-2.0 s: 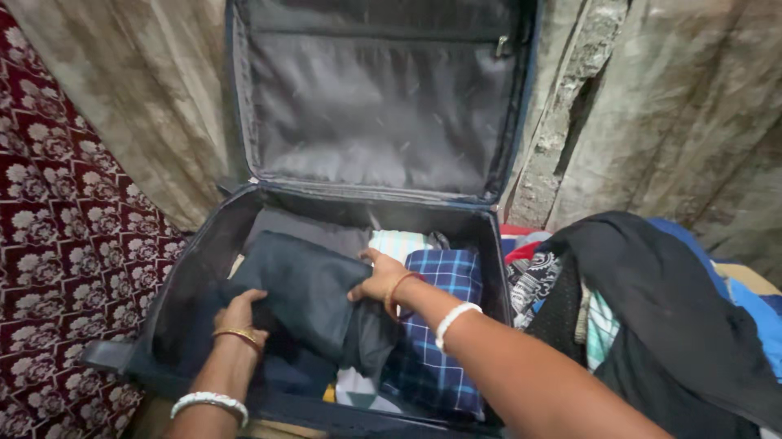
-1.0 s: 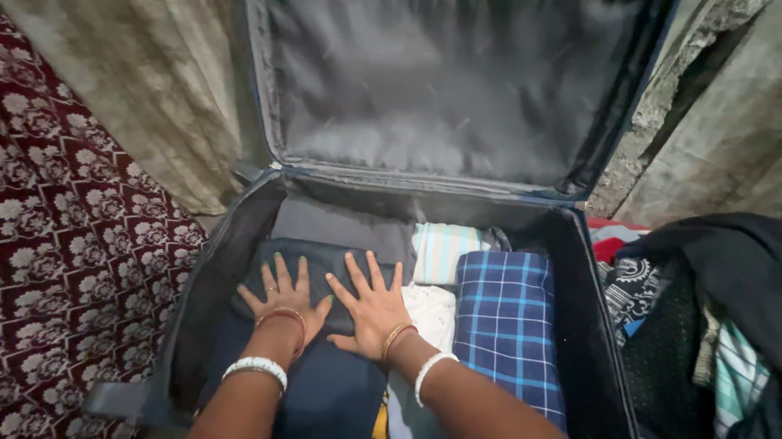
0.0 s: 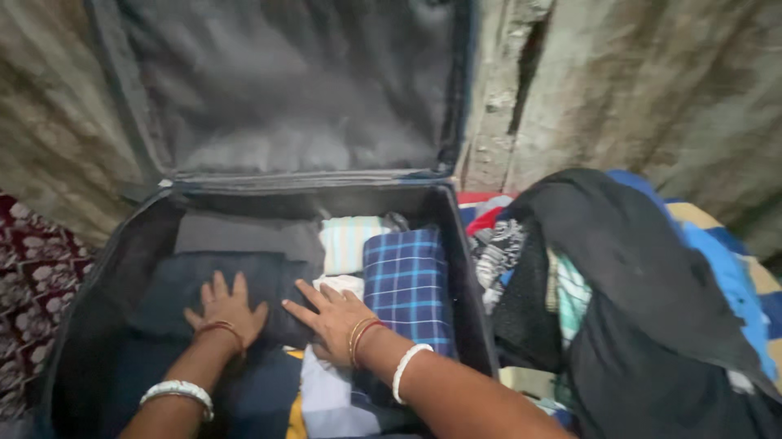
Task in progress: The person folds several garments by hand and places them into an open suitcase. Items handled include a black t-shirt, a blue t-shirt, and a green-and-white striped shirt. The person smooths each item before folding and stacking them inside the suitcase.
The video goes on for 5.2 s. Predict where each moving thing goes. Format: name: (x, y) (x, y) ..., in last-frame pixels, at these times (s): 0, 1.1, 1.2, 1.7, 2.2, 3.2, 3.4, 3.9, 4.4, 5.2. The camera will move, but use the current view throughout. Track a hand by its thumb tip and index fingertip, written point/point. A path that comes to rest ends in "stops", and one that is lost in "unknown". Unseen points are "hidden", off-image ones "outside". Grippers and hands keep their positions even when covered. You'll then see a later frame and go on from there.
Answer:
black Champion t-shirt: (641, 305) (643, 347) (647, 346) (661, 340) (520, 258) (294, 189) (163, 25) (119, 25) (287, 161) (285, 191)
left hand: (267, 306)/(241, 271) (653, 288)/(650, 278) (648, 252)/(640, 244) (546, 191)/(535, 170) outside outside outside unknown
right hand: (318, 352)/(292, 300) (677, 297)/(673, 280) (679, 310)/(682, 271) (710, 294)/(700, 289) (504, 117)/(488, 84) (347, 248)/(333, 195) (243, 48)/(234, 11) outside (440, 21)/(446, 13) outside

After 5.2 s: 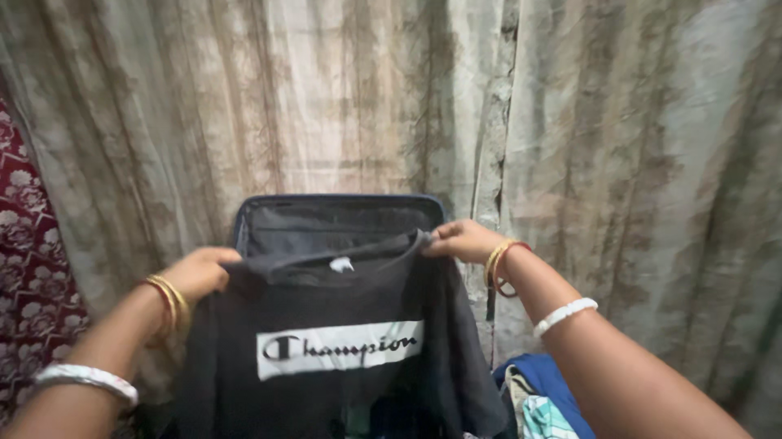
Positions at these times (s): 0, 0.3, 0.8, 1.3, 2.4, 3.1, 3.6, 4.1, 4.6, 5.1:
black Champion t-shirt: (336, 348) (333, 361) (361, 365) (356, 340) (368, 270) (383, 249) (355, 274) (306, 238) (388, 335) (357, 324)
left hand: (223, 285)/(246, 279) (250, 287)/(261, 293) (342, 257)/(338, 272) (345, 253)/(342, 248) (295, 243)/(308, 235) (307, 259)/(304, 244) (248, 216)/(263, 203) (171, 160)/(211, 139) (328, 296)/(345, 304) (303, 250)/(330, 257)
right hand: (426, 249)/(425, 251) (420, 258)/(416, 264) (370, 270)/(362, 273) (355, 261)/(352, 256) (354, 119)/(367, 111) (379, 123)/(387, 114) (428, 175)/(429, 155) (398, 149)/(388, 153) (379, 240)/(370, 249) (357, 218)/(359, 184)

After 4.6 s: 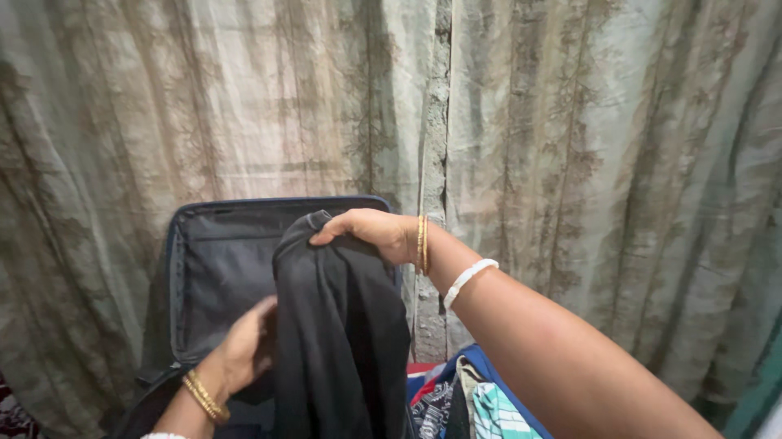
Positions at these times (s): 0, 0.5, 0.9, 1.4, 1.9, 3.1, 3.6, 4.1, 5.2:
black Champion t-shirt: (336, 335) (303, 326) (155, 285) (376, 417) (443, 414) (404, 426) (410, 432) (420, 434) (421, 426)
left hand: (274, 300)/(293, 307) (243, 254)/(273, 259) (124, 154)/(161, 160) (515, 356)/(508, 345) (537, 411)/(527, 377) (488, 405)/(475, 368) (511, 425)/(492, 382) (518, 417)/(495, 372) outside/(523, 416)
right hand: (321, 239)/(312, 249) (299, 217)/(301, 183) (294, 233)/(299, 211) (508, 328)/(485, 332) (554, 391)/(545, 381) (493, 400)/(494, 372) (522, 408)/(524, 375) (531, 385)/(543, 365) (512, 404)/(511, 376)

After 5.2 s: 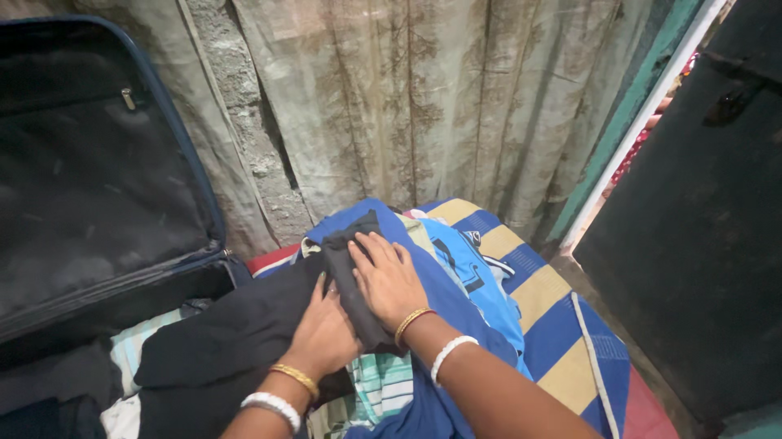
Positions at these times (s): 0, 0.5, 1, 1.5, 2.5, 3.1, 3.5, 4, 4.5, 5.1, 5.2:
black Champion t-shirt: (250, 335) (254, 333) (264, 327) (256, 338) (305, 317) (326, 302) (339, 307) (300, 328) (322, 317) (274, 340) (274, 343)
left hand: (376, 324)/(371, 280) (384, 291)/(369, 252) (377, 252)/(359, 226) (345, 308)/(323, 270) (266, 350)/(265, 321) (187, 414)/(202, 399) (256, 345)/(247, 318) (415, 306)/(403, 256) (421, 307)/(398, 258) (320, 291)/(302, 270) (333, 298)/(305, 264)
right hand: (358, 272)/(354, 242) (362, 293)/(371, 233) (360, 301)/(378, 239) (363, 280)/(390, 253) (353, 281)/(346, 253) (283, 370)/(294, 354) (272, 359)/(269, 330) (437, 244)/(449, 232) (428, 268)/(443, 248) (350, 294)/(343, 249) (350, 295)/(341, 252)

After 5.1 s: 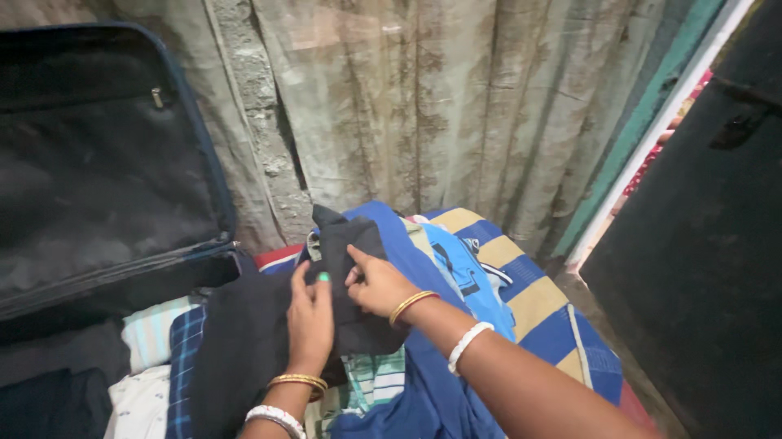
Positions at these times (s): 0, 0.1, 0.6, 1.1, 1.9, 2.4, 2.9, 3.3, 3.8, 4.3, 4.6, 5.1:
black Champion t-shirt: (281, 327) (281, 329) (303, 320) (381, 284) (347, 308) (196, 323) (20, 363) (14, 418) outside outside outside outside
left hand: (326, 284)/(310, 264) (338, 292)/(314, 257) (340, 295)/(312, 256) (408, 291)/(396, 255) (336, 282)/(319, 284) (217, 253)/(253, 247) (52, 298)/(88, 300) (3, 382)/(82, 359) outside/(137, 385) outside/(153, 392) outside/(154, 391) outside/(153, 386)
right hand: (354, 288)/(350, 246) (354, 289)/(348, 249) (354, 278)/(374, 255) (433, 246)/(446, 214) (366, 299)/(385, 276) (262, 250)/(272, 225) (108, 304)/(110, 318) (87, 375)/(103, 354) outside/(172, 364) outside/(168, 382) outside/(171, 383) outside/(172, 384)

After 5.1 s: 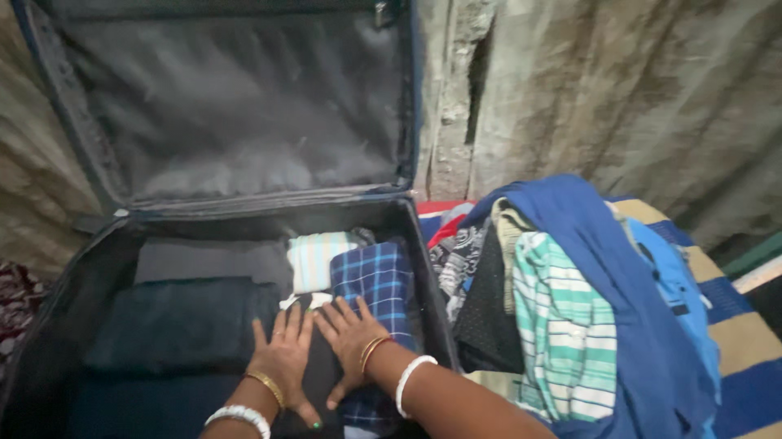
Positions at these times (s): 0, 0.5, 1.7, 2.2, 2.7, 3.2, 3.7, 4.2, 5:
black Champion t-shirt: (318, 366) (355, 348) (355, 348) hidden hidden hidden hidden hidden hidden
blue Ocean Drive t-shirt: (629, 299) (629, 299) (704, 253) (407, 252) (333, 294) (293, 241) (246, 236) hidden (225, 251)
left hand: (313, 429)/(305, 311) (432, 269)/(420, 230) (629, 273)/(609, 263) (282, 86)/(337, 110) (295, 251)/(268, 185) (220, 112)/(254, 123) (50, 114)/(50, 112) unknown
right hand: (335, 408)/(318, 313) (439, 246)/(438, 231) (595, 31)/(553, 53) (419, 176)/(420, 178) (321, 100)/(324, 139) (346, 103)/(340, 90) (400, 27)/(429, 29) unknown

